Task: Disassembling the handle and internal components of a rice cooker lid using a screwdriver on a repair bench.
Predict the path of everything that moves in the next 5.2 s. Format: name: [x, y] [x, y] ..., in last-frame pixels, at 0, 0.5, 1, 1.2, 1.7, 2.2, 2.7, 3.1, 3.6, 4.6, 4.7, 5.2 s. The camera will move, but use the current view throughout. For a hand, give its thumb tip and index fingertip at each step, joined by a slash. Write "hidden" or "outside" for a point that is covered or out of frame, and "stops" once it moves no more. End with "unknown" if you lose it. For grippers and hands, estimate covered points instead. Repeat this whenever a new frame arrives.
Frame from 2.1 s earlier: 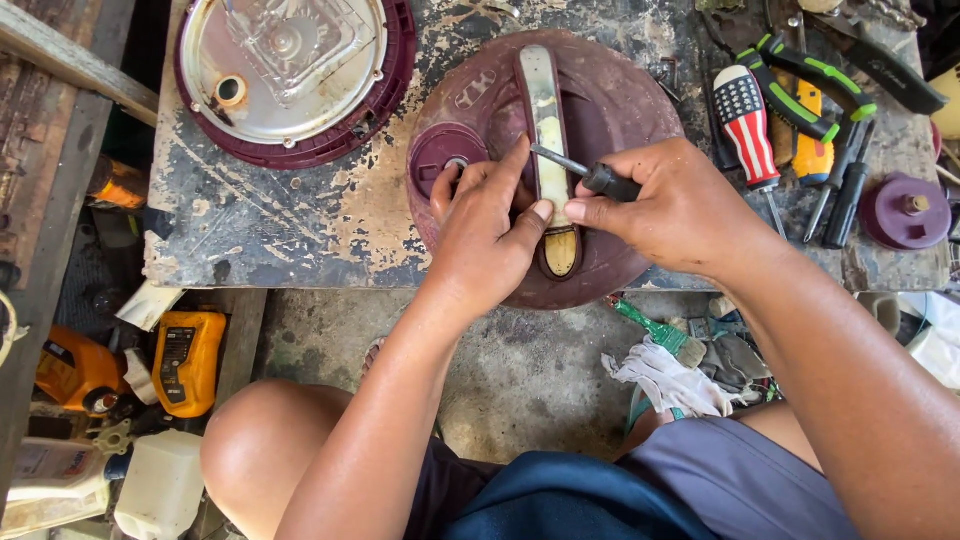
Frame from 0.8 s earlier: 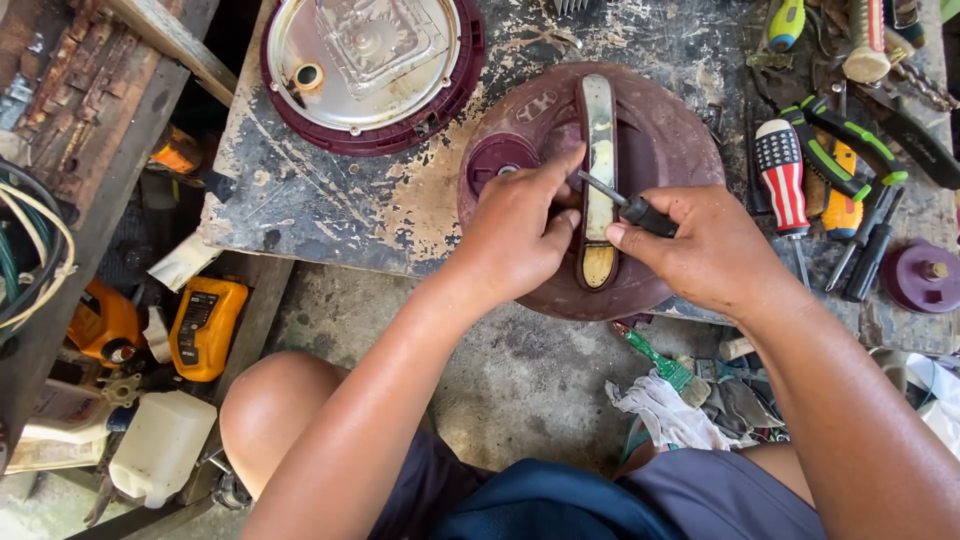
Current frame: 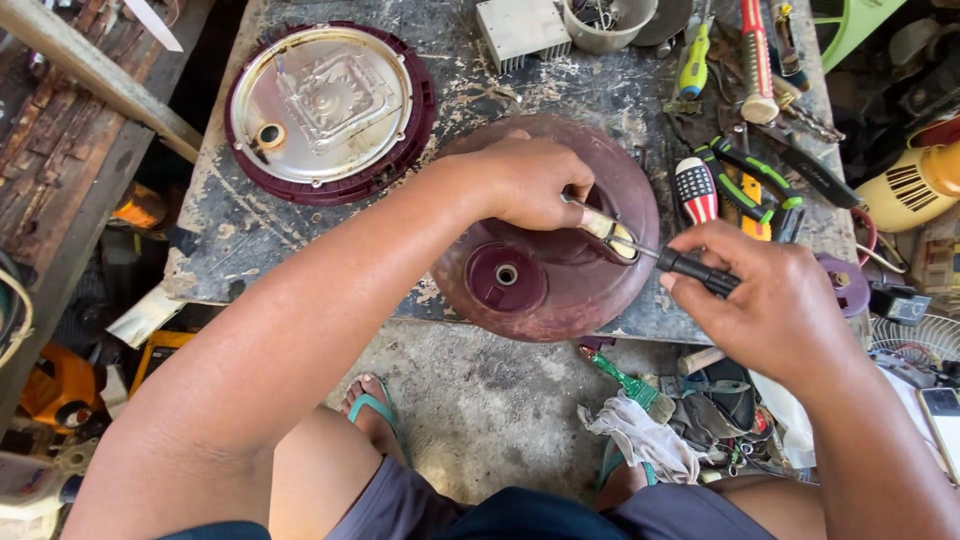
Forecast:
black-handled flat screwdriver: [682, 266] [671, 274] [636, 263] [642, 265] [662, 272] [646, 276] [642, 255] [650, 249] [648, 259] [643, 250] [629, 254] [639, 260]
left hand: [587, 216]/[573, 220] [588, 201]/[586, 225] [591, 193]/[601, 216] [593, 192]/[602, 217] [595, 200]/[589, 218] [603, 214]/[590, 220] [610, 216]/[584, 225] [595, 209]/[592, 217] [573, 226]/[607, 217] [584, 206]/[601, 211] [582, 204]/[601, 210] [575, 201]/[597, 211]
right hand: [670, 285]/[672, 260] [650, 263]/[646, 260] [630, 257]/[624, 256] [620, 246]/[595, 231] [658, 281]/[633, 258] [653, 307]/[622, 256] [663, 256]/[633, 251] [659, 252]/[635, 248] [639, 263]/[631, 238] [661, 246]/[627, 232] [644, 249]/[605, 243] [628, 264]/[617, 232]

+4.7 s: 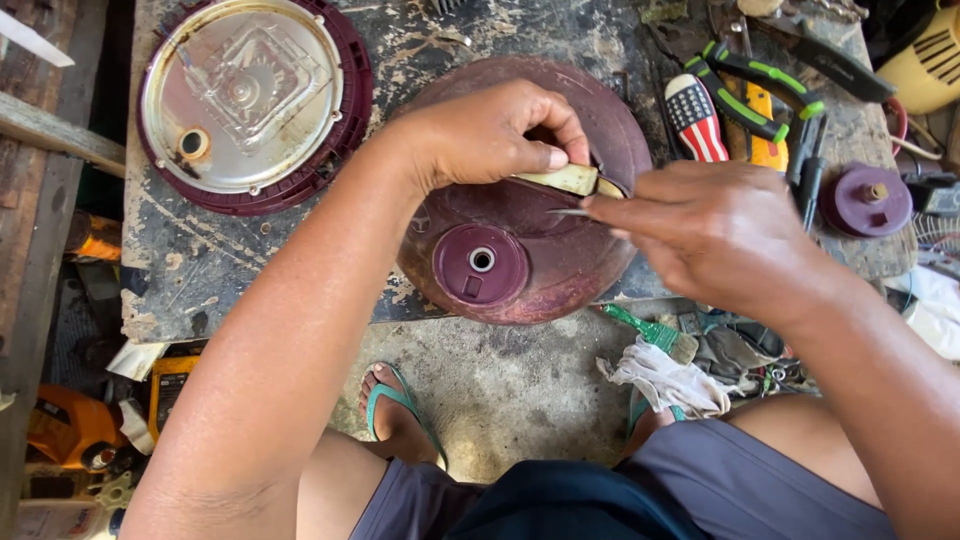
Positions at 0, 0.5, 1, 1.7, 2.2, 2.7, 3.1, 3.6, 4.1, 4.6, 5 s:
maroon rice cooker lid with handle: [522, 192] [524, 194] [532, 194] [544, 193] [549, 196] [543, 190] [561, 185] [589, 184] [579, 192] [573, 192] [552, 191]
black-handled flat screwdriver: [621, 219] [634, 223] [649, 226] [628, 249] [632, 244] [627, 239] [656, 210] [620, 201] [641, 201] [662, 199] [678, 185]
left hand: [558, 165]/[582, 168] [548, 164]/[576, 171] [548, 170]/[577, 171] [554, 166]/[579, 165] [555, 168]/[581, 170] [552, 167]/[587, 171] [591, 178]/[591, 172] [601, 156]/[597, 164] [593, 160]/[590, 166] stops
right hand: [638, 210]/[591, 211] [622, 230]/[604, 193] [636, 244]/[614, 211] [592, 269]/[567, 200] [594, 269]/[563, 199] [592, 266]/[565, 200] [654, 224]/[635, 181] [636, 215]/[654, 223] [644, 215]/[650, 206] [671, 208]/[687, 222] [681, 200]/[686, 172]

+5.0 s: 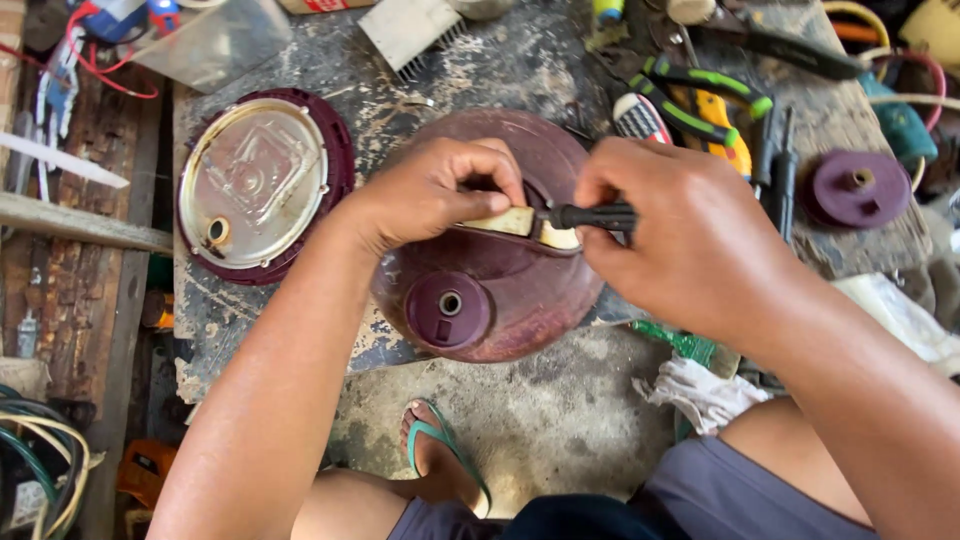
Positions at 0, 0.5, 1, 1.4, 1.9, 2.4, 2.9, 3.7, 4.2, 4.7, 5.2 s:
black-handled flat screwdriver: [585, 218] [555, 181] [559, 198] [590, 195] [565, 214] [577, 195] [556, 194] [568, 172] [552, 179] [565, 177] [646, 146]
left hand: [516, 204]/[517, 210] [513, 204]/[520, 211] [510, 207]/[520, 213] [513, 207]/[518, 213] [513, 205]/[516, 212] [524, 231]/[524, 218] [523, 220]/[533, 228] [520, 210]/[533, 217] [518, 226]/[541, 225] [538, 226]/[516, 241] [527, 230]/[523, 243]
right hand: [592, 231]/[588, 205] [539, 200]/[556, 169] [541, 216]/[552, 187] [579, 193]/[610, 168] [556, 206]/[584, 194] [564, 217]/[555, 193] [538, 231]/[537, 216] [533, 208]/[543, 212] [532, 224]/[544, 218] [543, 219]/[534, 222] [593, 175]/[596, 179]

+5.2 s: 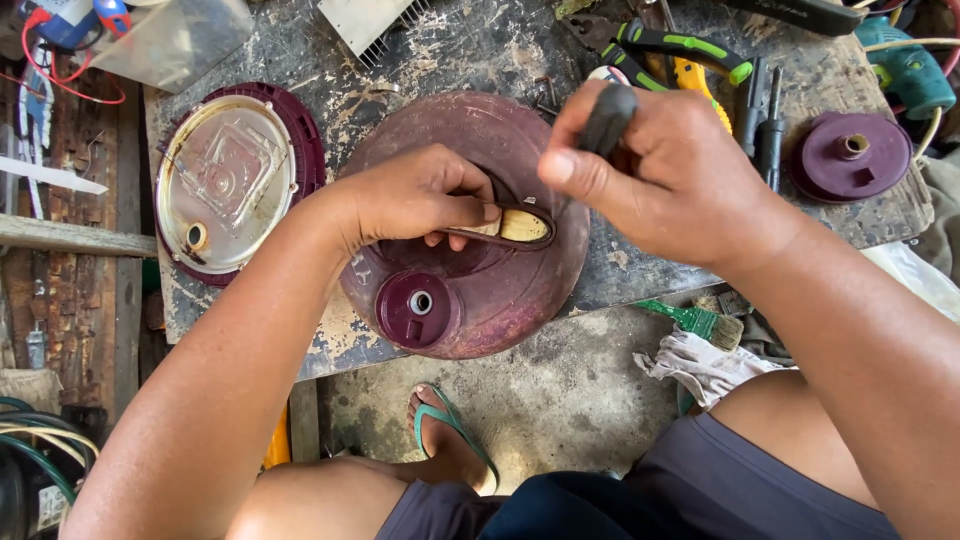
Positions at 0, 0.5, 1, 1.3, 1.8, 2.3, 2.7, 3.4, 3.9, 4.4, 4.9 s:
black-handled flat screwdriver: [603, 127] [571, 196] [559, 252] [565, 234] [535, 217] [535, 187] [537, 188] [572, 127] [540, 142] [592, 166] [561, 140]
left hand: [497, 219]/[495, 233] [495, 214]/[485, 236] [489, 220]/[483, 236] [488, 222]/[482, 236] [491, 218]/[484, 237] [490, 236]/[474, 208] [480, 214]/[462, 205] [460, 201]/[487, 187] [442, 145]/[466, 130] [407, 135]/[428, 112] [452, 190]/[447, 207]
right hand: [545, 164]/[554, 166] [537, 214]/[559, 194] [533, 260]/[565, 253] [536, 248]/[560, 230] [502, 221]/[539, 231] [499, 191]/[534, 199] [500, 194]/[526, 199] [539, 135]/[555, 109] [524, 123]/[574, 95] [600, 97]/[577, 104] [500, 166]/[497, 160]

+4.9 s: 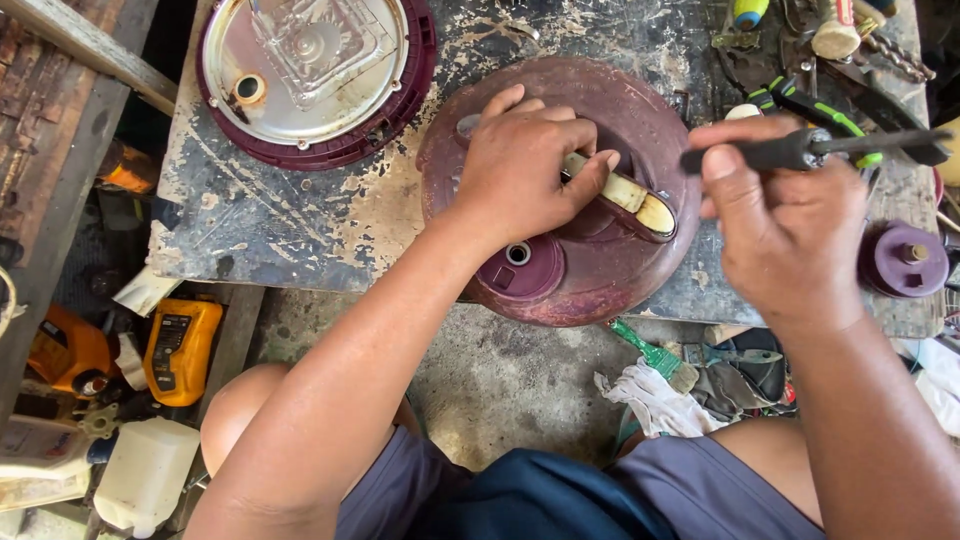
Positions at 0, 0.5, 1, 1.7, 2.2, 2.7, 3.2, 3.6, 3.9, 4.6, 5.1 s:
black-handled flat screwdriver: [795, 150] [734, 177] [761, 153] [691, 174] [739, 186] [725, 190] [721, 199] [721, 199] [712, 218] [712, 218] [746, 211]
left hand: [617, 156]/[584, 171] [616, 160]/[581, 170] [616, 152]/[598, 124] [631, 202]/[594, 136] [642, 192]/[604, 191] [636, 196]/[598, 196] [642, 202]/[603, 189] [643, 201]/[604, 188] [646, 201]/[614, 199] [650, 211]/[614, 204] [650, 210]/[606, 201]
right hand: [714, 151]/[696, 145] [670, 185]/[674, 181] [709, 151]/[709, 119] [642, 198]/[673, 163] [670, 216]/[713, 174] [662, 214]/[701, 178] [666, 222]/[691, 188] [667, 231]/[689, 186] [651, 235]/[681, 207] [660, 231]/[678, 200] [704, 235]/[715, 192]

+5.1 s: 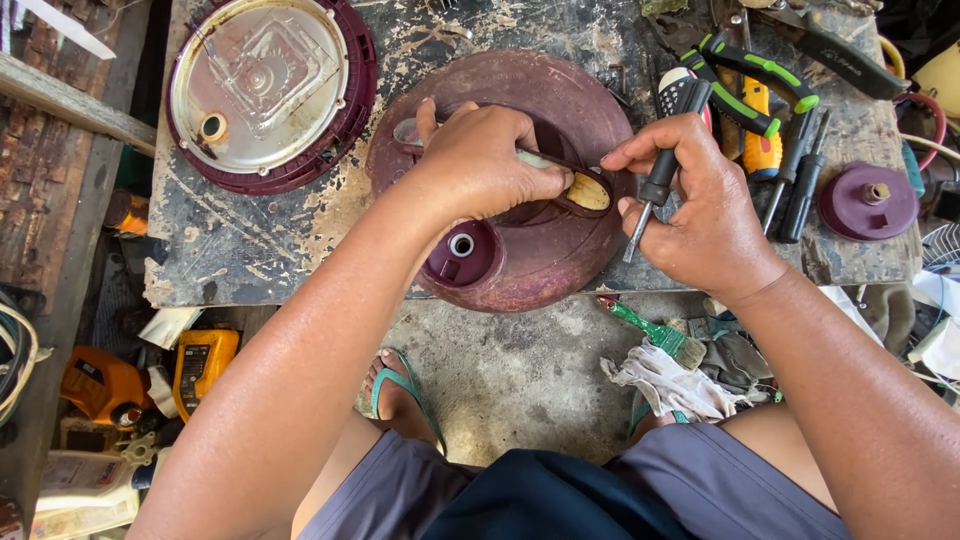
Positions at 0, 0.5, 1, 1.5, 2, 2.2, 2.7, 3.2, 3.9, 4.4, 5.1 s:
maroon rice cooker lid with handle: [502, 180] [505, 181] [501, 183] [501, 181] [486, 148] [499, 143] stops
black-handled flat screwdriver: [663, 171] [645, 185] [646, 180] [657, 172] [923, 87] [899, 83] [842, 94] [826, 97] [805, 102] [827, 98] [806, 85]
left hand: [574, 183]/[535, 181] [567, 181]/[537, 181] [558, 179]/[533, 180] [564, 183]/[541, 180] [557, 169]/[524, 158] [542, 165]/[518, 150] [538, 156]/[519, 159] [550, 169]/[521, 160] [550, 168]/[515, 160] [540, 163]/[516, 154] outside
right hand: [631, 201]/[628, 157] [604, 204]/[608, 168] [606, 203]/[609, 166] [618, 201]/[624, 149] [856, 91]/[929, 26] [832, 94]/[889, 37] [781, 108]/[820, 54] [765, 116]/[796, 64] [747, 123]/[771, 70] [768, 118]/[794, 63] [797, 91]/[789, 43]

